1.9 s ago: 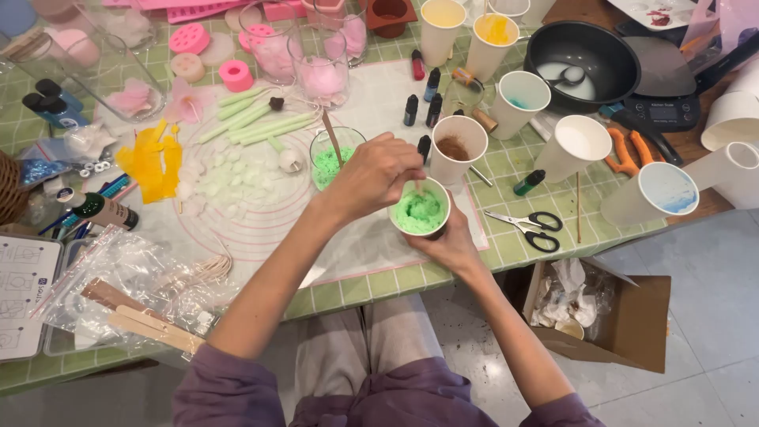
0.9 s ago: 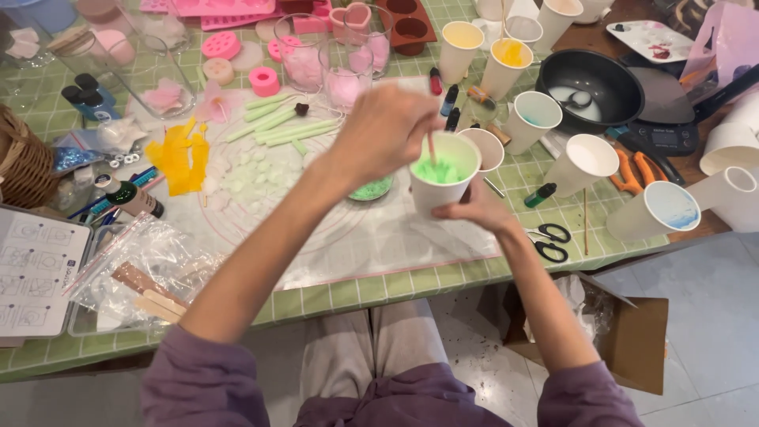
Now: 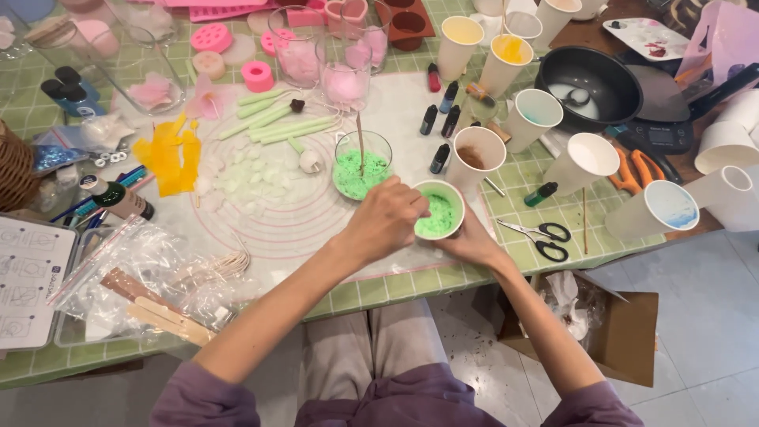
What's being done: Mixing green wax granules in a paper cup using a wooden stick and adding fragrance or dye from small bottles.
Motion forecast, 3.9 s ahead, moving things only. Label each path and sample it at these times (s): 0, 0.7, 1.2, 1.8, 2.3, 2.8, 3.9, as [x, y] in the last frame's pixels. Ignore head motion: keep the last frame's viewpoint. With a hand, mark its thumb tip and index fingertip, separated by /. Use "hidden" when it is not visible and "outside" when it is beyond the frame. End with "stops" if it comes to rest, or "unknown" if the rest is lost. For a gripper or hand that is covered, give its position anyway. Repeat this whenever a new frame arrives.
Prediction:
paper cup of green wax granules: [438, 212] [430, 221] [428, 220] [434, 220] [444, 225] [450, 216] [446, 226]
pink stirring stick: hidden [414, 205] [410, 203] [426, 238] [423, 223] [442, 215] hidden
left hand: [418, 218]/[419, 215] [404, 194]/[406, 194] [392, 190]/[400, 191] [418, 229]/[417, 234] [416, 219]/[416, 222] [437, 211]/[439, 213] [440, 250]/[438, 235]
right hand: [425, 240]/[430, 189] [435, 250]/[425, 197] [436, 250]/[425, 198] [432, 252]/[437, 195] [428, 249]/[464, 201] [426, 240]/[469, 197] [430, 237]/[454, 201]

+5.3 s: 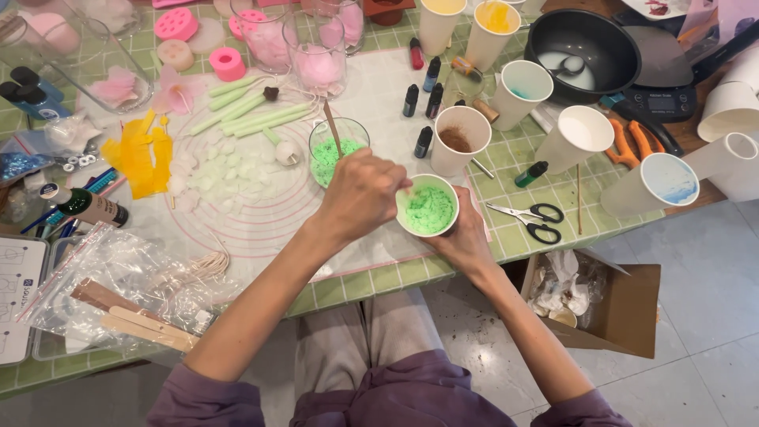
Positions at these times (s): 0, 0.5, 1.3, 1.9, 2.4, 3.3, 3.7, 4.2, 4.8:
paper cup of green wax granules: [427, 208] [427, 205] [436, 180] [433, 143] [432, 192] [438, 191] [447, 163] [444, 192] [447, 195]
pink stirring stick: [409, 195] [408, 218] [419, 179] [428, 144] [427, 184] stops
glass with green wax and wooden wick: [337, 153] [337, 153] [337, 153] [342, 158] [347, 162] [367, 144] [368, 76] [380, 43] [373, 117]
left hand: [406, 185]/[396, 187] [397, 217]/[405, 213] [422, 180]/[410, 178] [427, 149]/[400, 145] [352, 184]/[304, 98] [384, 155]/[325, 81] [367, 80]/outside [391, 19]/outside [395, 119]/[342, 34]
right hand: [413, 228]/[440, 188] [413, 227]/[442, 189] [414, 221]/[424, 174] [418, 194]/[416, 131] [416, 230]/[423, 179] [415, 221]/[434, 178] [427, 198]/[436, 164] [429, 226]/[448, 170] [577, 217]/[578, 187]

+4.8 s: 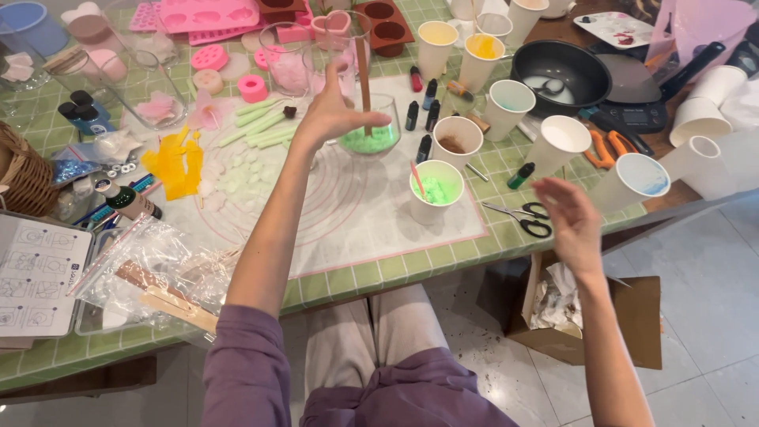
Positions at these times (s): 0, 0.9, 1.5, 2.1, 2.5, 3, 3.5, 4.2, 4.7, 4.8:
glass with green wax and wooden wick: [368, 126] [379, 152] [361, 133] stops
bright green dye bottle: [518, 178] [519, 182] [490, 135] [420, 95] [414, 96] [415, 126] [421, 144] [417, 143] [423, 121] [426, 120]
black cap of bright green bottle: [528, 168] [530, 173] [515, 122] [443, 87] [424, 76] [470, 103] [466, 148] [460, 154] [459, 142] [453, 139]
left hand: [386, 123]/[341, 57] [392, 172]/[360, 104] [463, 136]/[453, 93] [420, 101]/[423, 81] [412, 96]/[415, 102] [417, 128]/[418, 135] [433, 160]/[422, 146] [430, 161]/[416, 146] [429, 138]/[438, 121] [432, 136]/[440, 120]
right hand: [549, 205]/[546, 178] [525, 178]/[533, 165] [519, 126]/[520, 112] [437, 90]/[439, 82] [439, 82]/[431, 55] [470, 113]/[469, 95] [466, 157]/[463, 140] [459, 163]/[456, 145] [458, 153]/[462, 133] [451, 151]/[457, 129]

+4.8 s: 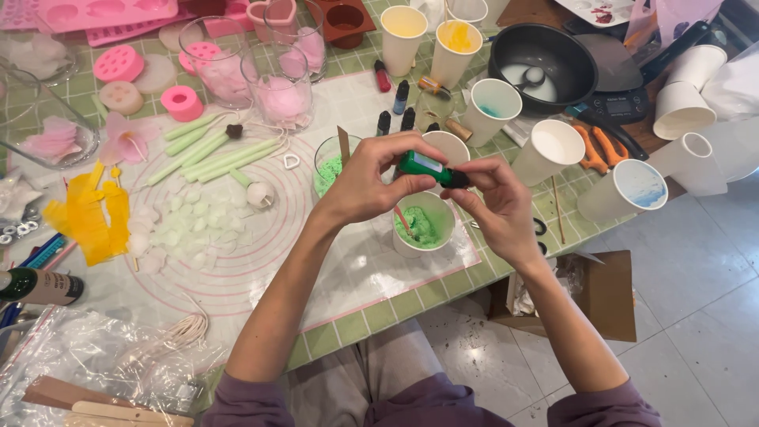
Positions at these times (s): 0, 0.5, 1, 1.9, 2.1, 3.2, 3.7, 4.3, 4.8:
bright green dye bottle: [423, 166] [430, 155] [425, 148] [413, 134] [410, 135] [371, 55] [348, 84] [323, 116] [339, 125]
black cap of bright green bottle: [454, 179] [465, 167] [465, 155] [459, 132] [454, 133] [402, 37] [388, 76] [378, 106] [378, 106]
left hand: [433, 187]/[441, 165] [439, 171]/[437, 149] [435, 161]/[432, 141] [430, 141]/[426, 124] [429, 142]/[422, 122] [322, 81]/[291, 42] [319, 87]/[309, 67] [300, 85]/[291, 68] [304, 86]/[298, 70]
right hand: [453, 195]/[458, 167] [528, 156]/[474, 123] [455, 168]/[460, 138] [460, 151]/[469, 107] [471, 129]/[461, 144] [405, 33]/[404, 23] [376, 97]/[378, 84] [398, 120]/[399, 107] [376, 139]/[356, 130]

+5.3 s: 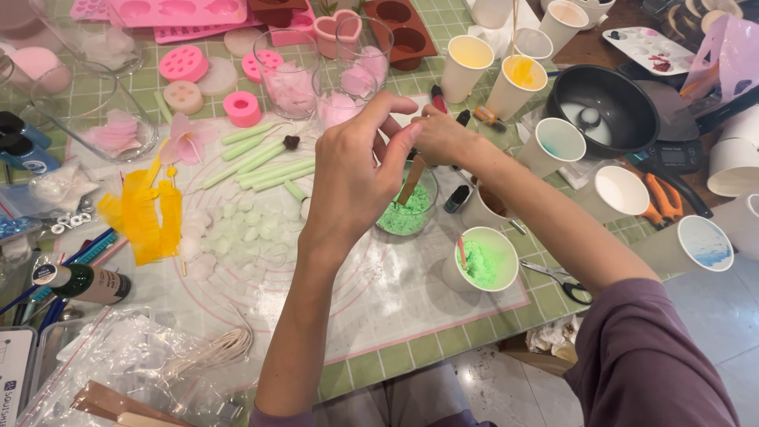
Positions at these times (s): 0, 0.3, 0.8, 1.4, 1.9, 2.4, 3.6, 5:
paper cup of green wax granules: [482, 261] [482, 261] [482, 261] [482, 261] [488, 279] [488, 281] [509, 274] [509, 274]
bright green dye bottle: [416, 137] [417, 130] [435, 123] [464, 149] stops
dark dye bottle: hidden hidden [436, 152] [436, 152] [436, 152] [436, 152] [436, 152] [468, 182]
black cap of dark bottle: hidden hidden hidden [458, 147] [458, 147] [458, 147] [458, 147] [539, 189]
left hand: [414, 128]/[411, 110] [438, 158]/[435, 142] [479, 235]/[482, 234] [500, 245]/[495, 244] [506, 276]/[511, 271] [507, 303]/[517, 299] [509, 277]/[509, 275] [506, 209]/[505, 188]
right hand: [419, 158]/[411, 148] [420, 139]/[417, 126] [431, 139]/[430, 124] [532, 287]/[533, 248] [465, 303]/[500, 253] [464, 306]/[493, 256] [553, 236]/[554, 216] [530, 201]/[528, 178]

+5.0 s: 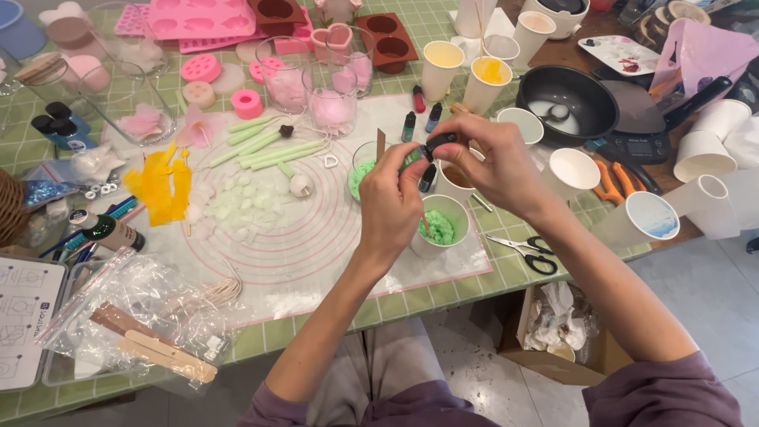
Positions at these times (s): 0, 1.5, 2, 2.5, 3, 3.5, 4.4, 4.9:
dark dye bottle: [414, 157] [397, 125] [392, 122] [398, 161] [394, 164] [443, 177] [441, 183] [440, 187]
black cap of dark bottle: [440, 141] [421, 108] [418, 136] [420, 148] [473, 120] [489, 177] [479, 191] [479, 192]
left hand: [420, 161]/[417, 144] [384, 105]/[387, 125] [413, 116]/[397, 117] [379, 149]/[399, 157] [375, 153]/[387, 158] [463, 192]/[446, 184] [457, 193]/[446, 185] [456, 197]/[446, 187]
right hand: [438, 154]/[436, 136] [420, 121]/[418, 95] [425, 149]/[426, 132] [419, 156]/[417, 137] [470, 139]/[472, 106] [490, 191]/[488, 170] [481, 205]/[479, 185] [480, 206]/[477, 185]

